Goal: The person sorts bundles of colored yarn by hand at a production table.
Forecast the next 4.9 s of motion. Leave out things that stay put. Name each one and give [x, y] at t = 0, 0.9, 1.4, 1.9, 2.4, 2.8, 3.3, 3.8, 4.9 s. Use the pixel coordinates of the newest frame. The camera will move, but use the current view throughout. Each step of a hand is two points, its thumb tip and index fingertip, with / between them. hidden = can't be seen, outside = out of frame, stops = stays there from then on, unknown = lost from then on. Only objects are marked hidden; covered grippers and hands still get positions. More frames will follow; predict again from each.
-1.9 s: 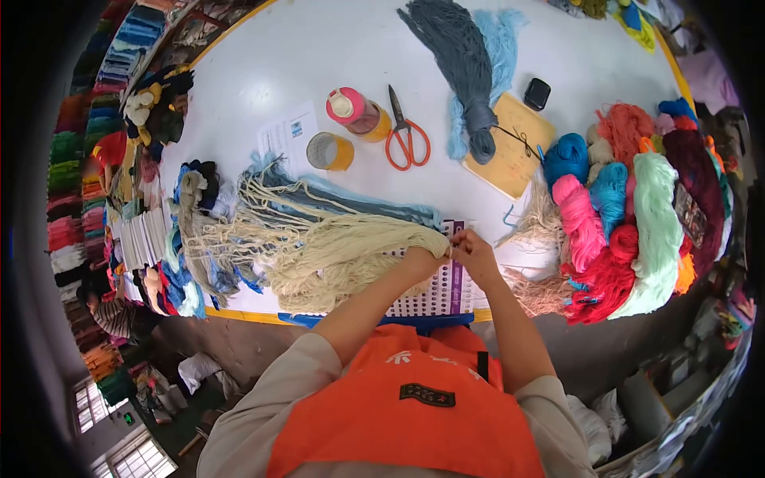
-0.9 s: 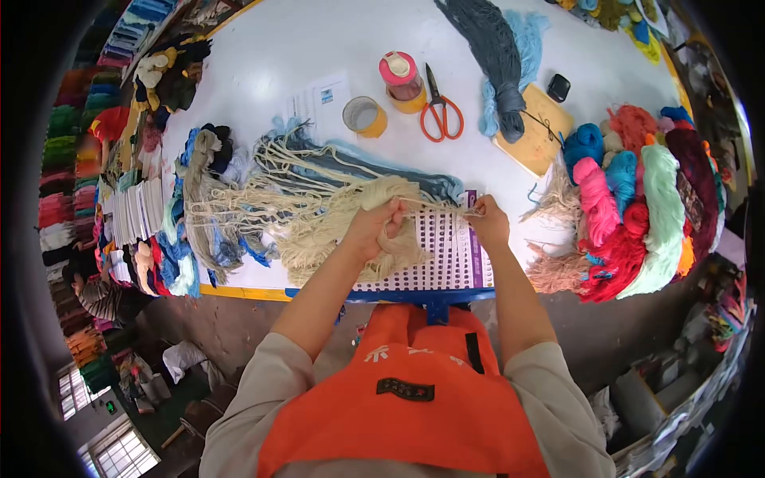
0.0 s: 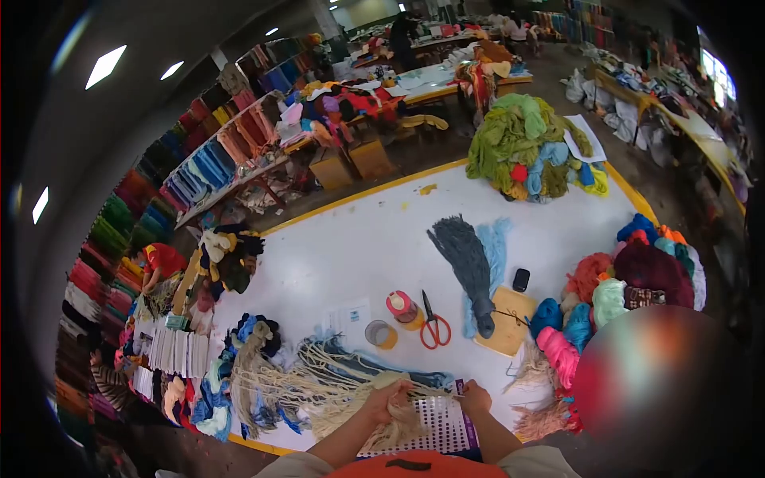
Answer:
cream yarn bundle: [373, 409] [373, 396] [383, 393] [387, 393] [336, 391] [241, 434] [291, 476] outside [327, 466]
loose cream yarn strands: [305, 382] [333, 385] stops
left hand: [398, 383]/[403, 383] [426, 400]/[427, 404] [448, 391]/[446, 397] [443, 386]/[440, 391] [300, 358]/[306, 353] [213, 417]/[238, 419] outside outside outside/[356, 474]
right hand: [455, 399]/[466, 392] [469, 383]/[463, 369] [475, 383]/[471, 373] [479, 380]/[477, 372] [461, 409]/[462, 395] [368, 441]/[368, 422] outside/[261, 475] [329, 477]/[326, 467] outside/[325, 470]

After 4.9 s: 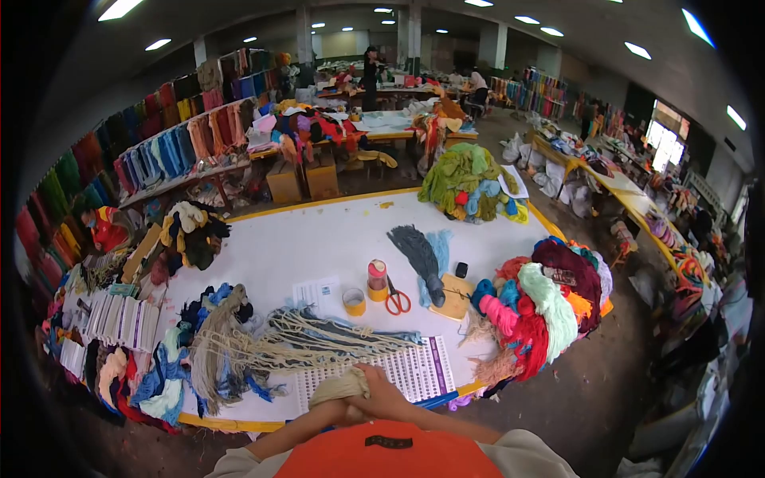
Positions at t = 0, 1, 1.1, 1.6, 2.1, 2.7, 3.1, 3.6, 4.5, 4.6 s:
cream yarn bundle: [339, 390] [373, 390] [376, 392] [443, 268] [436, 265] stops
left hand: [363, 417]/[365, 399] [370, 386]/[363, 369] [379, 384]/[373, 364] [354, 374]/[347, 362] [383, 386]/[376, 374] [349, 321]/[345, 315] [384, 390]/[386, 384] outside/[279, 469] [205, 332]/[216, 314] [205, 321]/[216, 302]
right hand: [352, 397]/[357, 370] [380, 397]/[377, 363] [381, 398]/[377, 364] [444, 239]/[450, 227] [431, 290]/[430, 273] [446, 337]/[446, 319] [455, 392]/[450, 377] [421, 460]/[414, 449] [373, 381]/[377, 361] [377, 375]/[382, 354]

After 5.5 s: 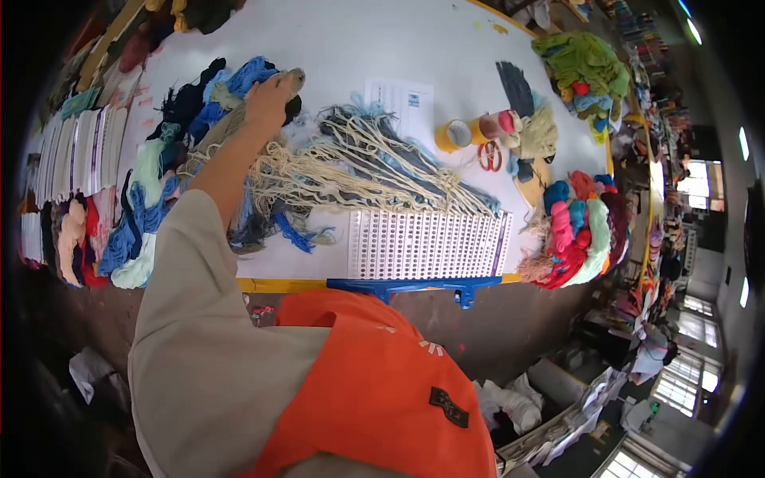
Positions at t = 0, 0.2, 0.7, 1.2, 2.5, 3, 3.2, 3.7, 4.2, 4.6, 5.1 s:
olive-gray yarn bundle: [233, 129] [238, 113] [74, 195] [411, 297] [428, 297] [404, 309] [362, 314] [415, 314] [387, 318] [361, 328] [387, 321]
left hand: [282, 100]/[286, 73] [260, 81]/[244, 58] unknown
right hand: [457, 393]/[460, 373] [454, 386]/[456, 365] [455, 308]/[469, 275] [493, 357]/[509, 339] [522, 335]/[520, 323] [480, 347]/[473, 343] [424, 372]/[421, 360] [465, 347]/[464, 348] [440, 369]/[435, 373] [428, 426]/[422, 391] [438, 374]/[435, 371]

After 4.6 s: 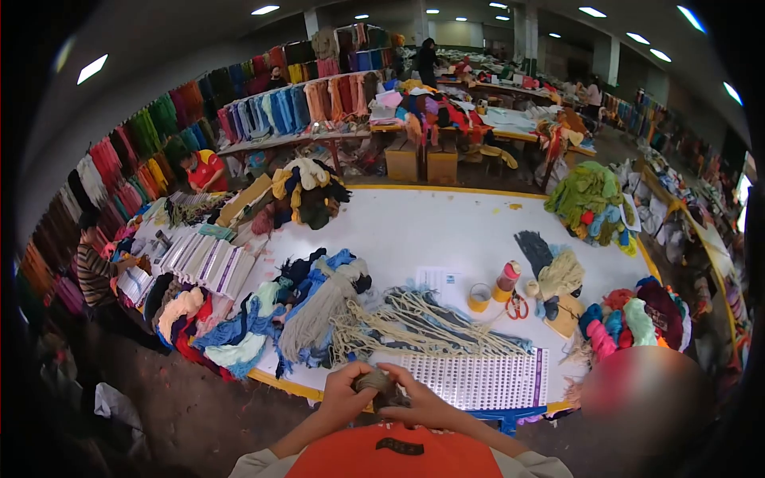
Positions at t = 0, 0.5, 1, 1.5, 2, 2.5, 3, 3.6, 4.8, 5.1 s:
olive-gray yarn bundle: [378, 387] [389, 388] [292, 347] [230, 296] [341, 340] [344, 357] stops
printed paper sheet: [440, 284] [440, 284] [440, 284] [440, 284] [440, 284] [440, 284] [440, 284] [449, 271] stops
loose cream yarn strands: [418, 332] [418, 332] [418, 332] [418, 332] [418, 332] [418, 332] [403, 333] [406, 341] stops
slate-blue yarn strands: [442, 319] [442, 319] [442, 319] [442, 319] [442, 319] [442, 319] [423, 320] [430, 324] stops
left hand: [374, 387]/[373, 377] [368, 420]/[381, 416] [223, 330]/[239, 325] [214, 287]/[228, 251] [372, 341]/[376, 348] [386, 362]/[388, 370] [388, 356]/[387, 367] stops
right hand: [387, 410]/[384, 369] [407, 382]/[400, 370] [422, 397]/[428, 395] [442, 412]/[447, 410] [448, 357]/[457, 339] [437, 309]/[448, 293] [420, 297]/[425, 286] [434, 294]/[442, 280] [451, 266]/[427, 258] [451, 276]/[429, 266]

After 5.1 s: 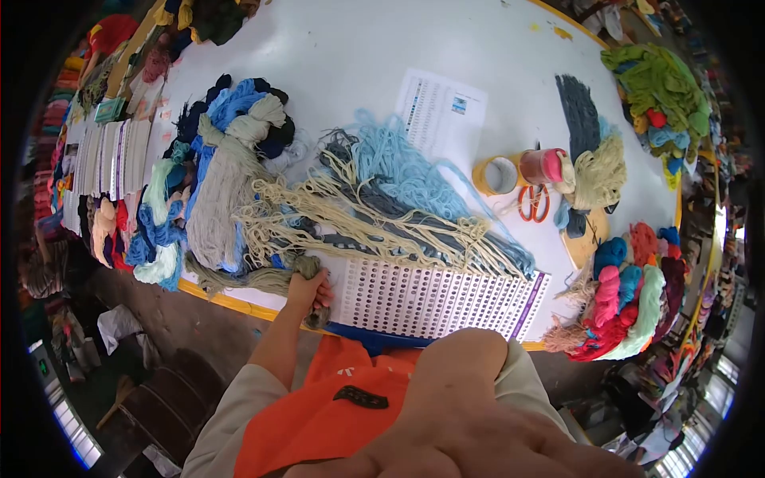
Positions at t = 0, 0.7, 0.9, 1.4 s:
olive-gray yarn bundle: [265, 280] [259, 286] [251, 290] [201, 373]
left hand: [326, 271]/[326, 287] [323, 276]/[323, 290] [318, 283]/[324, 293] [223, 376]/[270, 371]
right hand: [421, 477]/[350, 457] [361, 399]/[344, 375] [359, 396]/[353, 383] [281, 410]/[280, 400]

